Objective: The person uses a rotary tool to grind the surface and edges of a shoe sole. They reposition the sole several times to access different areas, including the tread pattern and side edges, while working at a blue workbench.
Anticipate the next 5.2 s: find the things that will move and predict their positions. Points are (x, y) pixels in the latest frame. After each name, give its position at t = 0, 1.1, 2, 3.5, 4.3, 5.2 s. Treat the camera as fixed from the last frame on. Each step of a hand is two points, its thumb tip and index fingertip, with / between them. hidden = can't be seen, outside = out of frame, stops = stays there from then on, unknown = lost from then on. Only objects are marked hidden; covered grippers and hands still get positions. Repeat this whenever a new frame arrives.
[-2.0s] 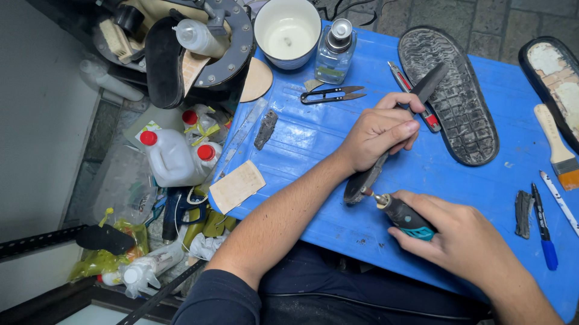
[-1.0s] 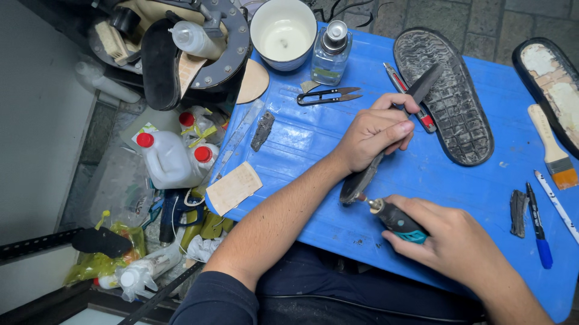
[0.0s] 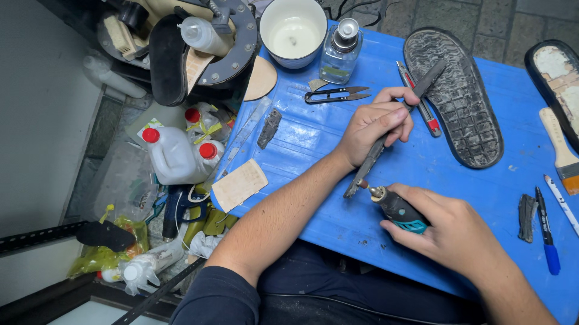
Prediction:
teal and black rotary tool: (413, 219) (412, 227) (414, 234) (411, 235) (413, 232) (431, 239)
left hand: (400, 111)/(388, 144) (409, 122)/(393, 147) (419, 131)/(401, 150) (418, 131)/(401, 150) (419, 131)/(400, 150) (417, 125)/(399, 147)
right hand: (385, 229)/(390, 192) (387, 233)/(389, 195) (387, 239)/(388, 199) (385, 239)/(386, 201) (387, 238)/(387, 200) (407, 245)/(414, 210)

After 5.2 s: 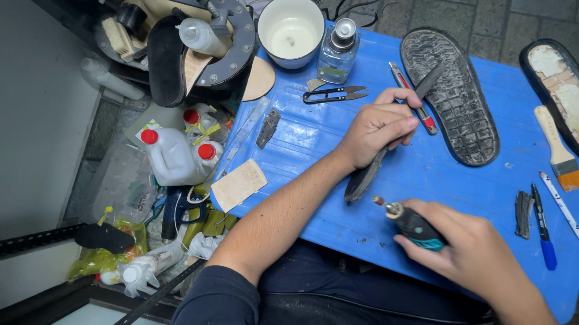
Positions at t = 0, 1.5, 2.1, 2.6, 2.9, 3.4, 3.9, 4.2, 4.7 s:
thin black shoe sole: (393, 133) (472, 140) (448, 109) (442, 108) stops
teal and black rotary tool: (427, 236) (505, 220) (507, 226) (499, 220) (494, 217) (492, 215) (493, 213) (492, 213) (485, 214)
left hand: (411, 124)/(394, 146) (455, 186)/(528, 121) (408, 155)/(486, 122) (413, 161)/(477, 134) (414, 163)/(472, 136) (426, 167)/(476, 138) (429, 167)/(474, 138) (428, 167)/(472, 139) (423, 167)/(474, 139)
right hand: (404, 242)/(410, 208) (530, 201)/(497, 167) (471, 231)/(496, 186) (463, 225)/(482, 180) (458, 223)/(478, 178) (457, 221)/(473, 179) (455, 216)/(476, 175) (456, 218)/(474, 176) (450, 218)/(465, 177)

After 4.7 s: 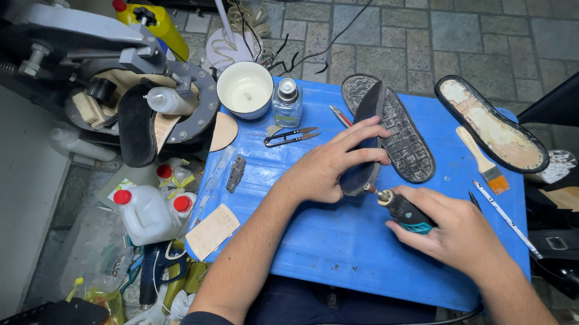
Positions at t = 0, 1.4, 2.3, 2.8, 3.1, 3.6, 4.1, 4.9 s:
thin black shoe sole: (364, 140) (363, 139) (363, 138) (365, 138) (365, 138) (363, 139) (362, 138) (322, 209)
teal and black rotary tool: (415, 220) (412, 224) (407, 226) (414, 221) (415, 221) (408, 227) (408, 225) (451, 247)
left hand: (362, 188)/(389, 160) (357, 186)/(386, 159) (360, 193)/(388, 158) (365, 189)/(390, 158) (360, 188)/(390, 158) (358, 193)/(388, 157) (359, 192)/(387, 157) (303, 198)/(358, 158)
right hand: (391, 229)/(395, 192) (391, 232)/(393, 197) (386, 233)/(387, 198) (389, 227)/(396, 191) (389, 226)/(396, 189) (387, 232)/(389, 199) (386, 233)/(389, 199) (429, 247)/(423, 213)

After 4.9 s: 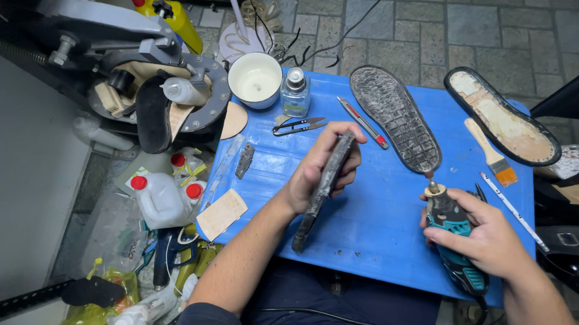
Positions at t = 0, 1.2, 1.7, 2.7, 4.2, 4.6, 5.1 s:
thin black shoe sole: (324, 188) (318, 259) stops
teal and black rotary tool: (452, 237) (404, 248) (393, 246) (393, 250) (392, 249) (394, 254) (397, 254)
left hand: (305, 174)/(360, 143) (340, 174)/(341, 203) (346, 176)/(343, 201) stops
right hand: (431, 236)/(426, 203) (378, 255)/(370, 221) (367, 253)/(358, 219) (370, 267)/(353, 230) (369, 264)/(357, 226) (368, 271)/(355, 233) (373, 271)/(357, 233)

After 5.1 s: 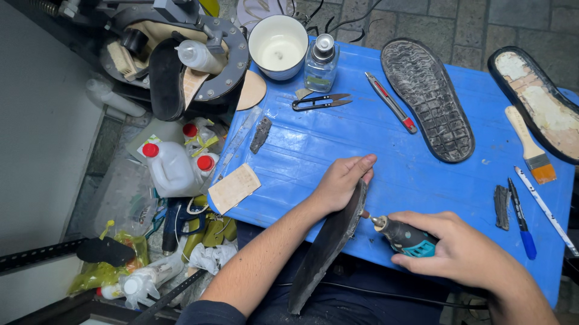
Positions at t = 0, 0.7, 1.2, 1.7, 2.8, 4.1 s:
thin black shoe sole: (331, 242) (331, 243) (331, 243) (332, 240) (354, 218) (330, 204)
teal and black rotary tool: (422, 248) (421, 243) (420, 242) (416, 246) (448, 242) (423, 215)
left hand: (372, 156)/(364, 183) (370, 157)/(364, 183) (371, 157)/(364, 183) (369, 156)/(363, 181) (396, 137)/(393, 160) (397, 123)/(372, 161)
right hand: (395, 263)/(379, 221) (392, 256)/(381, 214) (393, 255)/(382, 214) (387, 259)/(380, 219) (422, 240)/(423, 202) (390, 222)/(389, 182)

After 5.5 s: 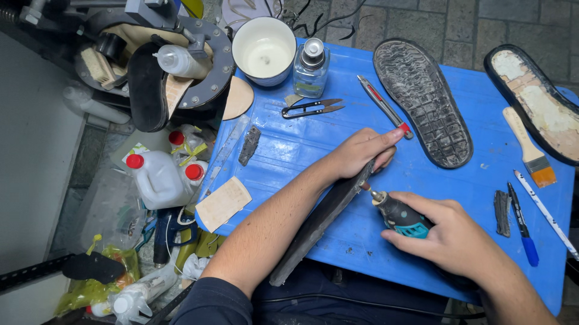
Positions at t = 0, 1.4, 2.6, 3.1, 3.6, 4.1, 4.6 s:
teal and black rotary tool: (418, 230) (430, 226) (429, 225) (425, 221) (421, 225) (415, 228) (412, 230)
left hand: (395, 131)/(371, 168) (398, 138)/(408, 140) (397, 132)/(406, 138) stops
right hand: (385, 238)/(384, 197) (398, 227)/(398, 188) (395, 222)/(398, 184) (390, 215)/(398, 182) (388, 222)/(391, 185) (384, 228)/(385, 191) (379, 232)/(383, 191)

